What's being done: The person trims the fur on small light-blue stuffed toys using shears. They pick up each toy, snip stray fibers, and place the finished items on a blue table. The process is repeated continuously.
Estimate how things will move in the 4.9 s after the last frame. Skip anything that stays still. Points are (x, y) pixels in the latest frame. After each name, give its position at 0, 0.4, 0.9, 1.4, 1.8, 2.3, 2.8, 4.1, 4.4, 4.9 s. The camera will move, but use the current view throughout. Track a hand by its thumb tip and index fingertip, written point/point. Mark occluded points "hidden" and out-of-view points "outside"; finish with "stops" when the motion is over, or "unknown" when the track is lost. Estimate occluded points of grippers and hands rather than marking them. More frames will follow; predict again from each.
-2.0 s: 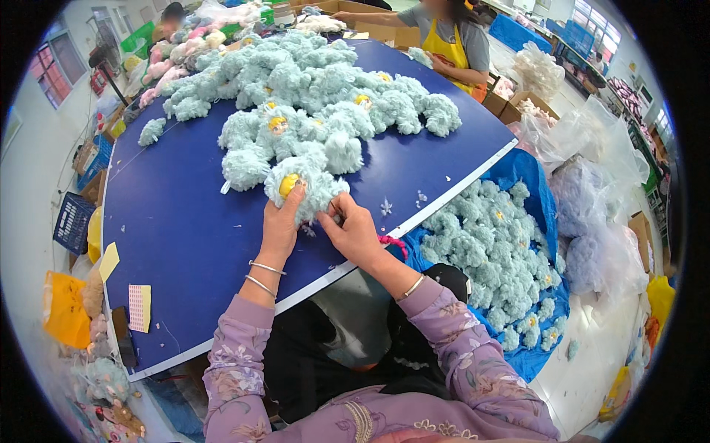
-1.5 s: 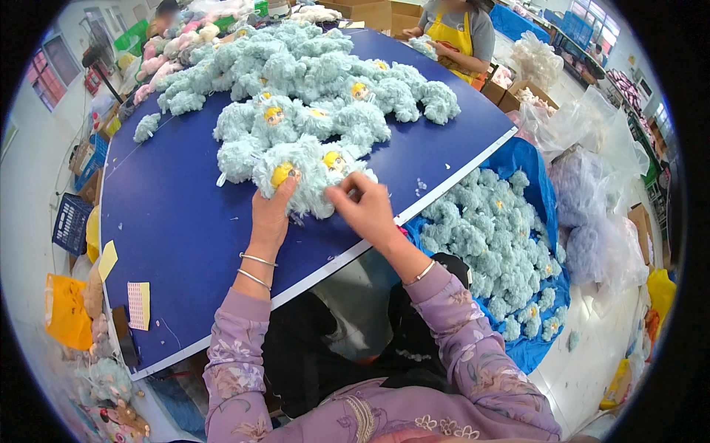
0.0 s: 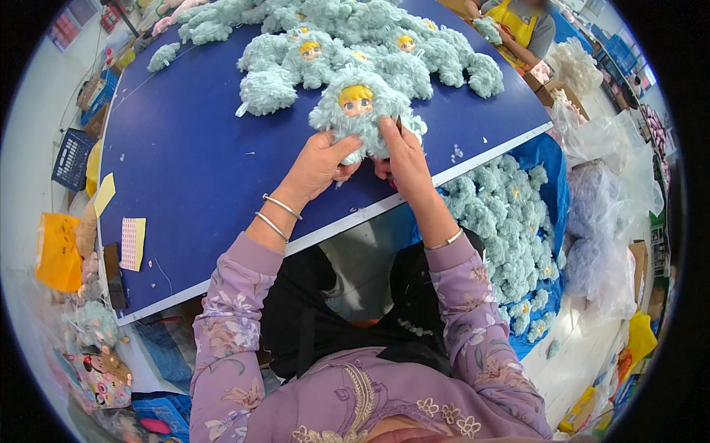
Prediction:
light-blue plush doll: (357, 114) (557, 53) hidden hidden hidden hidden hidden hidden hidden hidden
light-blue plush doll: (408, 125) (408, 125) (361, 122) (340, 135) (339, 124) (440, 63) hidden hidden hidden hidden
light-blue plush doll: (267, 91) (267, 91) (267, 91) (267, 91) (267, 91) (267, 91) (304, 108) (363, 138) (353, 144) (353, 146)
small shears with pink cord: (398, 126) (495, 111) (402, 125) (386, 139) (379, 139) (385, 134) (390, 129) (409, 119) (396, 124) (395, 123)
left hand: (360, 140)/(363, 139) (335, 115)/(353, 114) (345, 121)/(336, 111) (326, 112)/(343, 115) (330, 111)/(343, 112) (288, 89)/(292, 92) (306, 122)/(287, 94) (353, 157)/(356, 136) (353, 160)/(356, 136) (361, 170)/(366, 149)
right hand: (377, 124)/(371, 132) (499, 92)/(463, 79) (380, 138)/(387, 132) (356, 152)/(356, 149) (353, 148)/(353, 142) (460, 116)/(422, 93) (362, 140)/(371, 116) (364, 140)/(369, 111) (359, 143)/(360, 128) (356, 151)/(361, 123)

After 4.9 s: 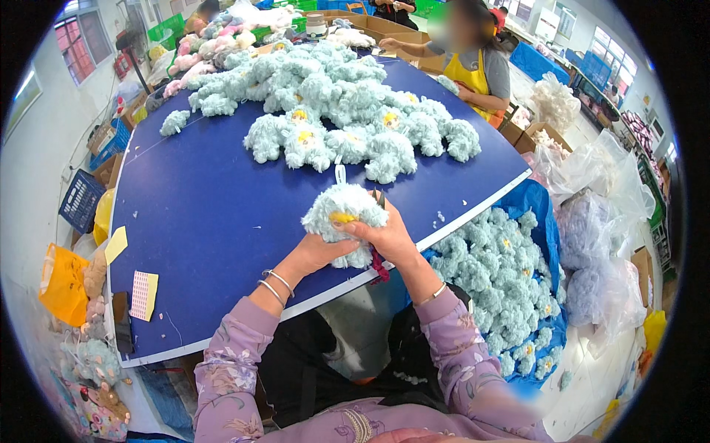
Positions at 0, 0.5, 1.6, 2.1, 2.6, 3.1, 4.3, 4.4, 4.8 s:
light-blue plush doll: (345, 221) (348, 224) (603, 183) hidden hidden hidden hidden hidden hidden
light-blue plush doll: (389, 156) (389, 156) (389, 156) (384, 152) (379, 155) (334, 202) (415, 149) (544, 118) hidden
small shears with pink cord: (379, 199) (397, 200) hidden hidden (411, 157) (391, 171) (462, 158) (468, 157) (380, 169)
left hand: (353, 242)/(356, 223) (357, 244)/(358, 229) (348, 219)/(358, 221) (344, 219)/(352, 221) (338, 215)/(339, 206) (332, 211)/(330, 200) (349, 229)/(346, 204) (344, 207)/(338, 185) (339, 148)/(332, 121)
right hand: (347, 226)/(351, 201) (364, 220)/(367, 193) (449, 156)/(435, 151) (381, 176)/(392, 165) (395, 166)/(403, 163) (362, 178)/(358, 174) (426, 163)/(400, 150) (466, 150)/(427, 128) (366, 169)/(365, 174)

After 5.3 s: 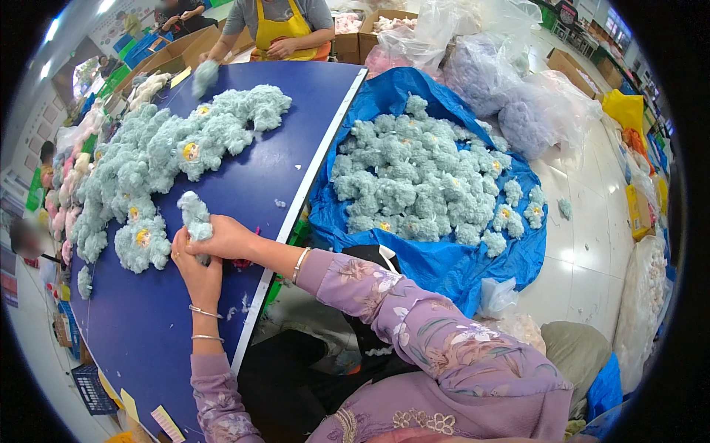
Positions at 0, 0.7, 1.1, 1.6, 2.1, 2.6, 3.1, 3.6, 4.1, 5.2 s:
light-blue plush doll: (196, 221) (184, 271) (170, 275) (175, 271) (162, 177) hidden hidden hidden hidden hidden
light-blue plush doll: (142, 243) (142, 243) (142, 243) (142, 243) (142, 243) (148, 241) (197, 274) (192, 287) (189, 277) hidden
small shears with pink cord: hidden hidden (195, 243) (202, 226) (211, 205) (204, 219) (199, 230) (196, 248) hidden (211, 229)
left hand: (209, 249)/(185, 227) (197, 282)/(192, 267) (191, 278)/(181, 262) (194, 272)/(185, 259) (188, 261)/(181, 253) (171, 243)/(155, 238) (192, 271)/(186, 262) (186, 282)/(183, 263) (185, 276)/(187, 263) (139, 238)/(123, 237)
right hand: (190, 247)/(197, 235) (189, 270)/(193, 260) (182, 271)/(186, 261) (188, 266)/(196, 266) (201, 183)/(185, 203) (195, 250)/(203, 240) (188, 267)/(195, 254) (190, 282)/(192, 275) (184, 275)/(190, 257) (200, 247)/(207, 245)

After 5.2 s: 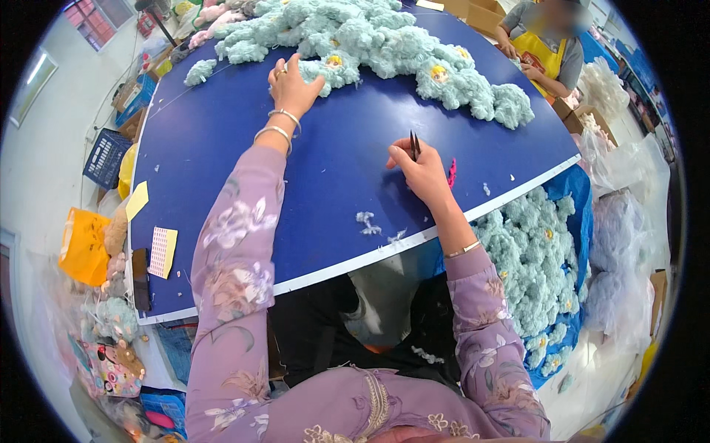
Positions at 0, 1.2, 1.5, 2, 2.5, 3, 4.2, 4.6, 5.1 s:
light-blue plush doll: (304, 75) (375, 162) (378, 164) (567, 210) hidden hidden hidden hidden hidden
light-blue plush doll: (336, 66) (336, 66) (336, 66) (359, 80) (379, 132) (374, 150) (651, 217) hidden hidden
light-blue plush doll: hidden hidden hidden hidden hidden hidden (354, 99) (360, 98) (387, 140)
small shears with pink cord: (415, 146) (415, 151) (418, 148) (431, 142) (424, 140) (410, 156) (517, 130) (451, 137) (426, 149)
left hand: (318, 83)/(302, 68) (379, 190)/(381, 187) (383, 187)/(381, 184) (362, 89)/(341, 70) (383, 127)/(358, 103) (371, 148)/(371, 137) (354, 134)/(360, 132) (363, 117)/(352, 86) (384, 169)/(379, 128)
right hand: (394, 149)/(394, 153) (387, 161)/(379, 151) (397, 149)/(388, 146) (412, 141)/(409, 142) (399, 145)/(410, 137) (381, 174)/(382, 167) (504, 117)/(496, 119) (441, 128)/(431, 143) (402, 158)/(401, 156)

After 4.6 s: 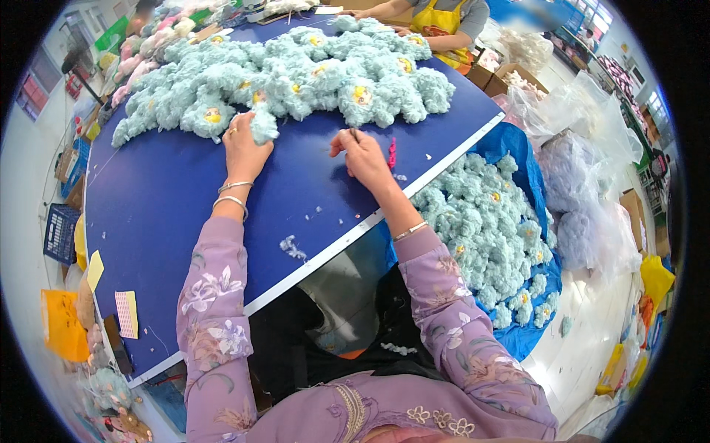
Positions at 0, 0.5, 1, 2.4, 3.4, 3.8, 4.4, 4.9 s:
light-blue plush doll: (261, 125) (284, 161) (299, 159) (289, 187) (302, 198) (274, 190) (300, 195) (293, 198)
small shears with pink cord: (355, 136) (328, 157) hidden hidden (335, 163) (331, 166) (324, 169) (321, 173)
left hand: (270, 141)/(253, 115) (292, 188)/(278, 150) (289, 192)/(274, 149) (255, 172)/(266, 166) (281, 190)/(289, 176) (271, 177)/(270, 160) (292, 185)/(290, 162) (286, 188)/(287, 165)
right hand: (342, 132)/(337, 149) (305, 172)/(307, 170) (291, 178)/(292, 171) (293, 183)/(299, 167) (311, 173)/(311, 168) (282, 215)/(280, 198) (303, 178)/(310, 166) (298, 183)/(306, 167)

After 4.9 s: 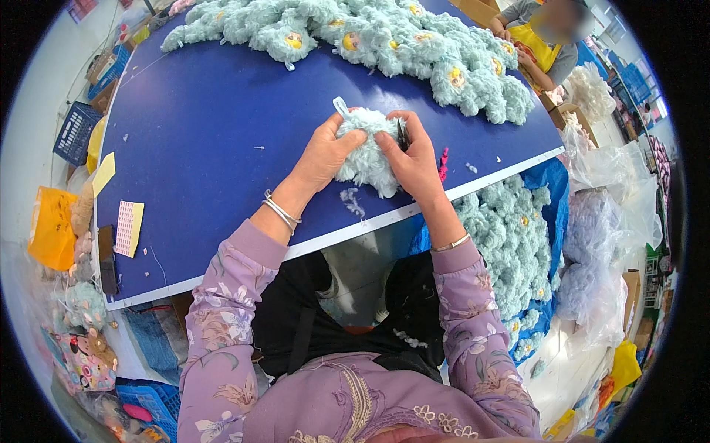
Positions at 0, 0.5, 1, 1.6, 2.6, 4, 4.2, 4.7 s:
light-blue plush doll: (368, 150) (371, 151) (367, 153) (363, 126) (377, 145) stops
small shears with pink cord: (403, 135) (405, 138) (403, 139) hidden (422, 131) stops
left hand: (359, 138)/(365, 115) (363, 144)/(368, 117) (361, 145)/(368, 119) (347, 112)/(365, 108) (375, 144)/(374, 123) (376, 135)/(364, 115) stops
right hand: (377, 137)/(388, 123) (379, 140)/(389, 123) (378, 139)/(387, 124) (357, 155)/(370, 116) (400, 124)/(394, 128) stops

